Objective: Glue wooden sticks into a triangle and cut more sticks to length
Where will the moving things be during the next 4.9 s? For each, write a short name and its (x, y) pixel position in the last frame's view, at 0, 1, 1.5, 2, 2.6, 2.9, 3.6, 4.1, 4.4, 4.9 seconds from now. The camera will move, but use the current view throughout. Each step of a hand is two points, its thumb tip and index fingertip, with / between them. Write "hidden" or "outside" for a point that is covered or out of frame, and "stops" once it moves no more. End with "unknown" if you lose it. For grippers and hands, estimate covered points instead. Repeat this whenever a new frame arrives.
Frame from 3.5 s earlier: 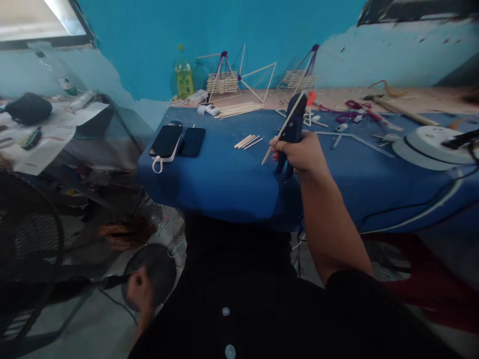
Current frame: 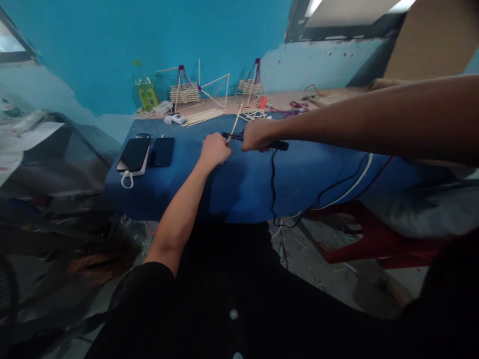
dark blue hand cutter: (254, 141) (257, 154) (254, 159) (244, 155) (249, 153) (247, 157) (252, 137) (244, 154) (234, 179) (228, 181)
long wooden stick: (235, 124) (237, 139) (233, 148) (230, 140) (237, 143) (238, 141) (244, 122) (244, 141) (241, 165) (240, 168)
left hand: (224, 152)/(229, 155) (224, 158)/(225, 152) (220, 162)/(224, 159) (214, 161)/(217, 164) (202, 145)/(209, 141) (223, 149)/(225, 157) (236, 173)/(236, 179) (228, 167)/(221, 149) (240, 183)/(228, 164) (241, 187)/(229, 174)
right hand: (246, 152)/(255, 153) (242, 163)/(250, 163) (238, 167)/(243, 167) (238, 163)/(246, 165) (244, 163)/(251, 167) (242, 166)/(248, 169) (232, 148)/(240, 149) (235, 167)/(243, 167) (232, 186)/(236, 186) (230, 189)/(232, 184)

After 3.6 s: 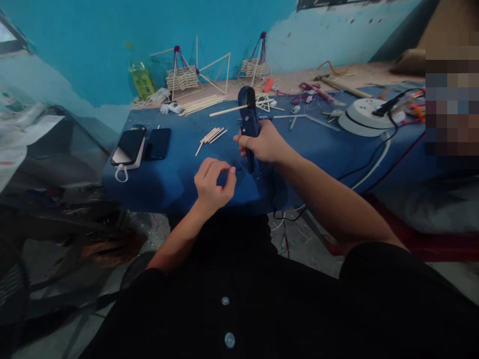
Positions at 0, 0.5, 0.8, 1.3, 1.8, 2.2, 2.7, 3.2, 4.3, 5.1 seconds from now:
dark blue hand cutter: (249, 125) (240, 143) (229, 171) (223, 173) (226, 169) (235, 148) (238, 153) (236, 150) (249, 134) (239, 142)
long wooden stick: (239, 108) (240, 130) (236, 155) (236, 158) (234, 149) (227, 131) (223, 139) (225, 136) (240, 114) (231, 125)
left hand: (230, 165)/(230, 171) (220, 159)/(212, 139) (234, 175)/(222, 155) (235, 179)/(222, 166) (235, 168)/(222, 159) (213, 149)/(219, 158) (213, 153)/(216, 159) (214, 150)/(217, 157) (251, 173)/(249, 177) (258, 180)/(253, 187)
right hand: (227, 137)/(237, 138) (231, 158)/(239, 158) (228, 178)/(233, 178) (226, 181)/(229, 175) (226, 177)/(234, 173) (234, 165)/(242, 164) (233, 166)/(242, 166) (235, 164)/(243, 165) (232, 146)/(240, 143) (233, 152)/(240, 154)

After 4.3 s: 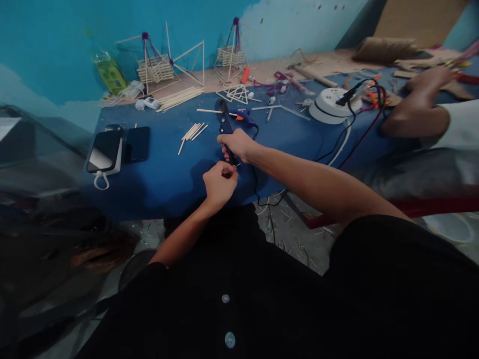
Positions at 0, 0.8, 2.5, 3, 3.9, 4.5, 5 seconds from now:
dark blue hand cutter: (228, 132) (219, 140) (195, 104) (214, 103) (219, 112) (233, 100) (238, 126)
long wooden stick: (217, 112) (210, 123) (208, 119) (207, 133) (212, 138) (214, 136) (211, 133)
short wooden stick: hidden hidden (184, 145) (201, 122) (210, 138) (212, 137) (209, 134)
left hand: (233, 168)/(232, 173) (239, 175)/(236, 182) (183, 155)/(179, 156) (198, 141)/(199, 140) (214, 139)/(212, 147) (212, 139)/(217, 141) (210, 140)/(215, 139)
right hand: (213, 143)/(220, 140) (215, 149)/(221, 151) (201, 118)/(199, 111) (205, 130)/(206, 121) (212, 137)/(214, 128) (222, 124)/(223, 118) (241, 139)/(242, 128)

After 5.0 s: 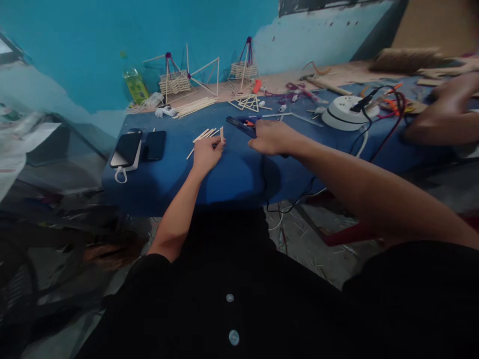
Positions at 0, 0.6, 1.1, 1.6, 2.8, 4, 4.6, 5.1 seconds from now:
dark blue hand cutter: (249, 130) (238, 135) (239, 133) (245, 131) (253, 195) (264, 153) (263, 158) (260, 169)
short wooden stick: (221, 138) (223, 141) (224, 143) (228, 139) (189, 145) (241, 153) (238, 165) (240, 174)
left hand: (221, 143)/(226, 142) (223, 143)/(226, 145) (224, 144)/(227, 145) (226, 143)/(229, 145) (192, 145)/(185, 150) (229, 163)/(226, 165) (185, 111)/(187, 107) (188, 108)/(185, 103)
right hand: (251, 142)/(252, 132) (241, 146)/(246, 136) (239, 151)/(244, 136) (242, 148)/(249, 138) (244, 202)/(248, 206) (240, 153)/(237, 152) (238, 157)/(237, 163) (239, 170)/(237, 175)

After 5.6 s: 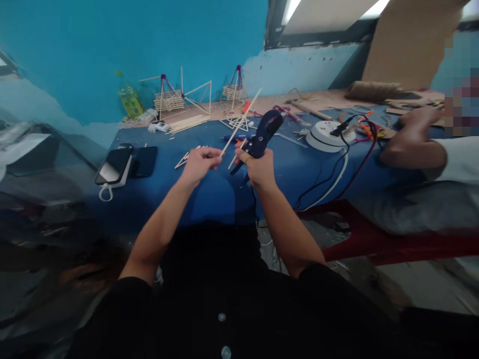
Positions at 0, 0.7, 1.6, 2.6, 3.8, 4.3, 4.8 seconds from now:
dark blue hand cutter: (259, 141) (234, 142) (225, 134) (229, 144) (227, 144) (218, 160) (219, 167)
short wooden stick: (237, 154) (217, 158) (213, 161) (212, 160) (212, 160) (197, 170) (196, 179)
long wooden stick: (239, 126) (219, 134) (214, 143) (214, 141) (212, 139) (203, 159) (200, 168)
right hand: (233, 150)/(235, 148) (208, 153)/(219, 151) (212, 153)/(216, 149) (235, 151)/(224, 140) (230, 153)/(226, 144) (212, 168)/(222, 163) (202, 167)/(216, 166)

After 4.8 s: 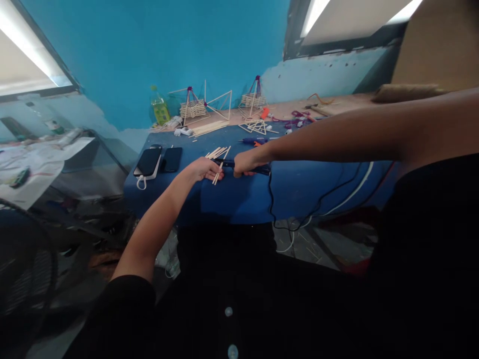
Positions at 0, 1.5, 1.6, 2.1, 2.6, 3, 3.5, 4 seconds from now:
dark blue hand cutter: (239, 166) (252, 142) (251, 143) (247, 145) (244, 151) (241, 157) (241, 159) (264, 148)
long wooden stick: (222, 166) (240, 127) (238, 127) (233, 130) (230, 138) (235, 146) (230, 142) (230, 142)
left hand: (221, 173)/(220, 171) (243, 168)/(246, 165) (255, 176)/(256, 169) (254, 175)/(260, 178) (257, 180)/(255, 193) (225, 155)/(224, 154) (223, 160)/(224, 165) unknown
right hand: (223, 165)/(236, 165) (240, 148)/(245, 148) (239, 148)/(244, 149) (236, 149)/(240, 151) (232, 156)/(238, 158) (233, 166)/(238, 168) (237, 173)/(241, 172) (251, 160)/(258, 163)

